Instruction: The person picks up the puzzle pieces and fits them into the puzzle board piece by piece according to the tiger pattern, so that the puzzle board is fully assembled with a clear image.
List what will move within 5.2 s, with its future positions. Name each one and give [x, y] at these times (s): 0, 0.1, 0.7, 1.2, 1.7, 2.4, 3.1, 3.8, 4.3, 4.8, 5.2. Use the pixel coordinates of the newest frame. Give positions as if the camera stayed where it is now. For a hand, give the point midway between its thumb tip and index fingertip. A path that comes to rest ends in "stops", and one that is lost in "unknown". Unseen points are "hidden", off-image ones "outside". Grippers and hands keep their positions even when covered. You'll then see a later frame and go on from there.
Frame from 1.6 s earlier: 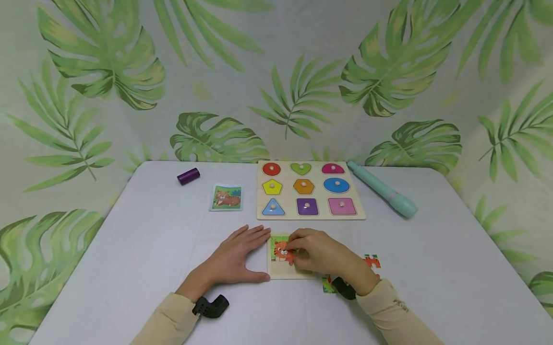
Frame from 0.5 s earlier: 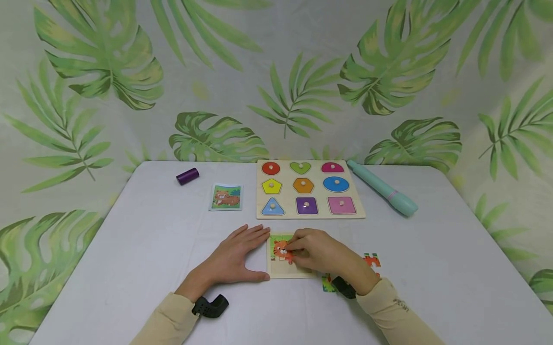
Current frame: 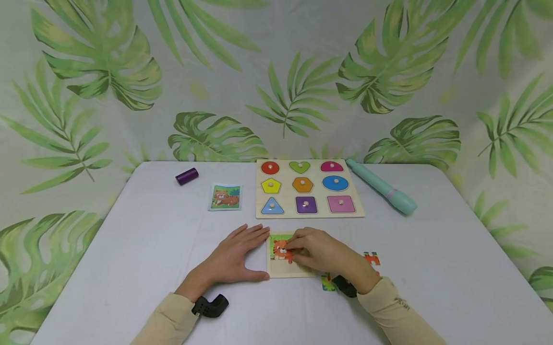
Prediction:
right hand: [291, 254] [291, 254] [292, 249] [302, 244] [317, 244] [335, 248] [347, 251] [356, 251] [364, 252] [368, 253] [371, 256]

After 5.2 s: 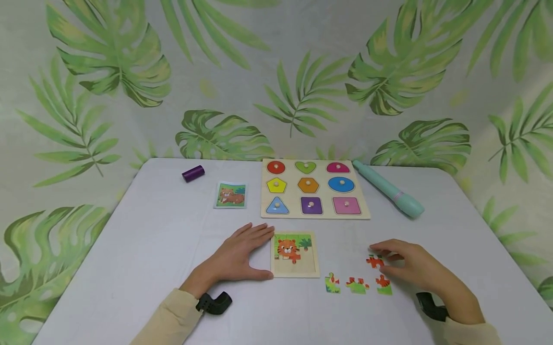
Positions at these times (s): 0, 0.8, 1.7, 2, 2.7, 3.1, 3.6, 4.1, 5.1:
orange striped tiger back puzzle piece: [375, 261] [375, 260] [375, 262] [374, 261] [374, 260] [374, 258] [369, 252] [364, 246] [347, 241]
right hand: [376, 258] [376, 258] [376, 262] [374, 260] [374, 259] [375, 256] [372, 251] [367, 247] [350, 242]

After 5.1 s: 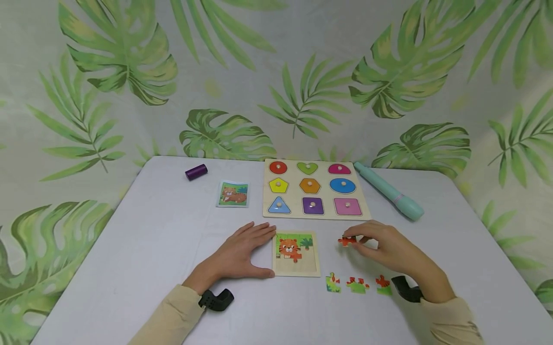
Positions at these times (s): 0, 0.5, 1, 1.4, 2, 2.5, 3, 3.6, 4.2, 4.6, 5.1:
orange striped tiger back puzzle piece: [348, 241] [336, 239] [324, 242] [316, 246] [308, 251] [307, 252] stops
right hand: [351, 242] [340, 241] [328, 243] [320, 247] [311, 252] [310, 255] [309, 256] [308, 257] [309, 257] [310, 256] [320, 259]

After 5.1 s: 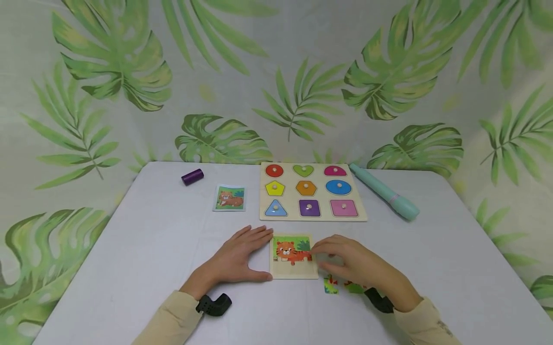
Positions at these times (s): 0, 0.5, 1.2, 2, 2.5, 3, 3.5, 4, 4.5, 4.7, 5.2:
right hand: [317, 260] [325, 266] [330, 276] [332, 283] [331, 283] [331, 283] [331, 284] [329, 283] [329, 280] stops

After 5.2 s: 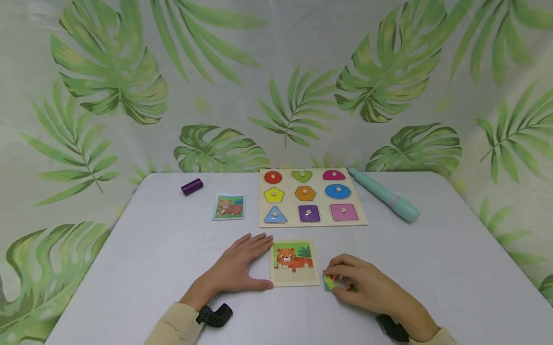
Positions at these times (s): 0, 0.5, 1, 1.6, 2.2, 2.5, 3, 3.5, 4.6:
green puzzle piece with tiger front paw: [329, 283] [324, 277] [318, 269] [308, 263] [295, 264] [289, 267] [284, 271] [281, 275] [279, 275]
right hand: [330, 281] [326, 276] [321, 268] [310, 263] [298, 262] [292, 266] [286, 272] [285, 275] [283, 277]

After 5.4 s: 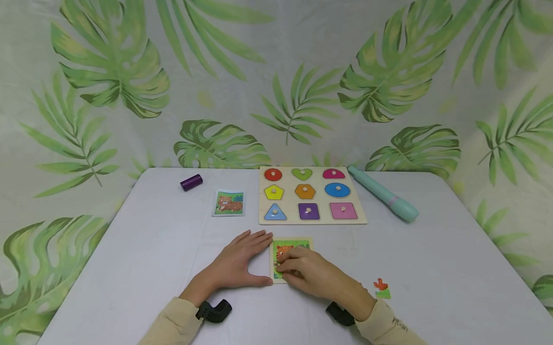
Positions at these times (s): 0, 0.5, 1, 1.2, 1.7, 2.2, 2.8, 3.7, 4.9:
right hand: [283, 274] [283, 273] [284, 268] [287, 266] [299, 264] [309, 264] [325, 267] [340, 273] [351, 282]

